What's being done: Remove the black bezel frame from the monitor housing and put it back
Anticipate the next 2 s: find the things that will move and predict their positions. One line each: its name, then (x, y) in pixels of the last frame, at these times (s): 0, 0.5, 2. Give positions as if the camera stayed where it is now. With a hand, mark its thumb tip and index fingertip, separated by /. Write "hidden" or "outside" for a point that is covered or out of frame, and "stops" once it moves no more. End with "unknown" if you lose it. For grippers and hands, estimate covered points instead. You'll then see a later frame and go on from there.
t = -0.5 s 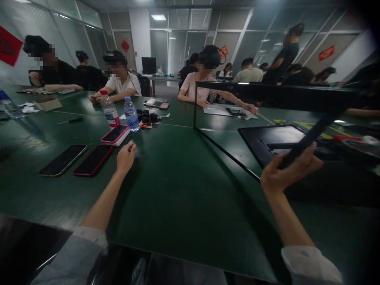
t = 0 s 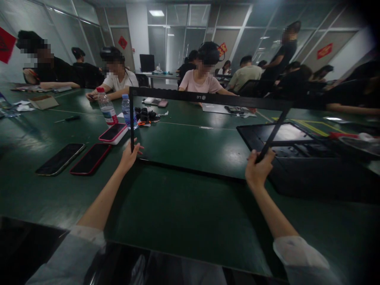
black rectangular bezel frame: (202, 133) (184, 145) (182, 151)
left hand: (140, 143)/(137, 139) (135, 147)/(136, 150) (153, 161)/(152, 151)
right hand: (251, 153)/(264, 146) (231, 161)/(233, 152) (231, 160)/(230, 155)

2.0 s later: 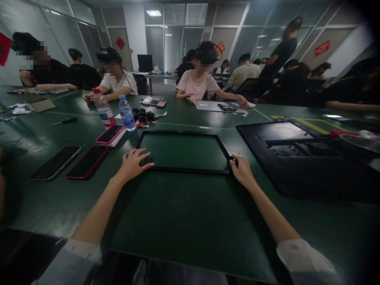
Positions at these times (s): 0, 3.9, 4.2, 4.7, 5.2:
black rectangular bezel frame: (181, 152) (192, 132) (191, 139) (190, 146) (192, 147)
black plastic monitor housing: (302, 155) (302, 155) (302, 155) (302, 155) (191, 148)
left hand: (151, 163)/(150, 153) (150, 157)/(144, 153) (154, 161)/(149, 156) (156, 164)/(154, 159) (145, 152)/(141, 143)
right hand: (231, 160)/(230, 155) (258, 149)/(246, 147) (243, 155)/(243, 150) (242, 160)/(243, 152) unknown

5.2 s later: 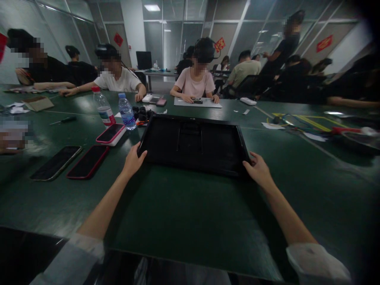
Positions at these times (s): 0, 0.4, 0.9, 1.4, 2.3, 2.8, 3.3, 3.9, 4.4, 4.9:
black rectangular bezel frame: (194, 146) (186, 144) stops
black plastic monitor housing: (192, 146) (186, 145) stops
left hand: (146, 151)/(141, 142) (137, 149)/(134, 145) (138, 151)/(135, 146) (137, 151)/(135, 146) (137, 150)/(134, 146) (136, 150)/(134, 146) (136, 148)/(132, 145) (152, 152)/(147, 139) (160, 162)/(153, 142) (139, 147)/(135, 140)

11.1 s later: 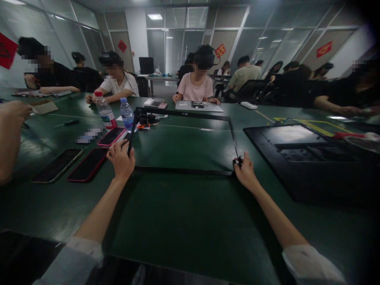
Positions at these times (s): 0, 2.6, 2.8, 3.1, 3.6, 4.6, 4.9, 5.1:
black rectangular bezel frame: (183, 142) (189, 116) (193, 108) (194, 113) (187, 143) (182, 150) stops
black plastic monitor housing: (309, 159) hidden (225, 144) (182, 150) stops
left hand: (132, 149)/(130, 143) (146, 154)/(142, 153) (144, 152)/(139, 151) (145, 154)/(139, 151) (150, 165)/(143, 160) (132, 153)/(129, 148) stops

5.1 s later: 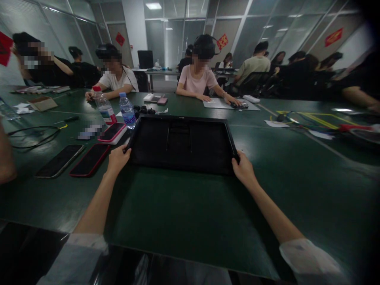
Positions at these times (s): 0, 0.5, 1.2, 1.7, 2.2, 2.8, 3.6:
left hand: (130, 149)/(129, 146) (130, 150)/(128, 147) (133, 147)/(129, 147) (133, 148)/(129, 148) (141, 147)/(133, 137) (149, 152)/(144, 142) (128, 146)/(125, 145)
right hand: (232, 158)/(232, 148) (232, 157)/(234, 147) (233, 156)/(237, 148) (235, 156)/(236, 150) (230, 154)/(239, 144) (221, 158)/(228, 145) (228, 158)/(229, 147)

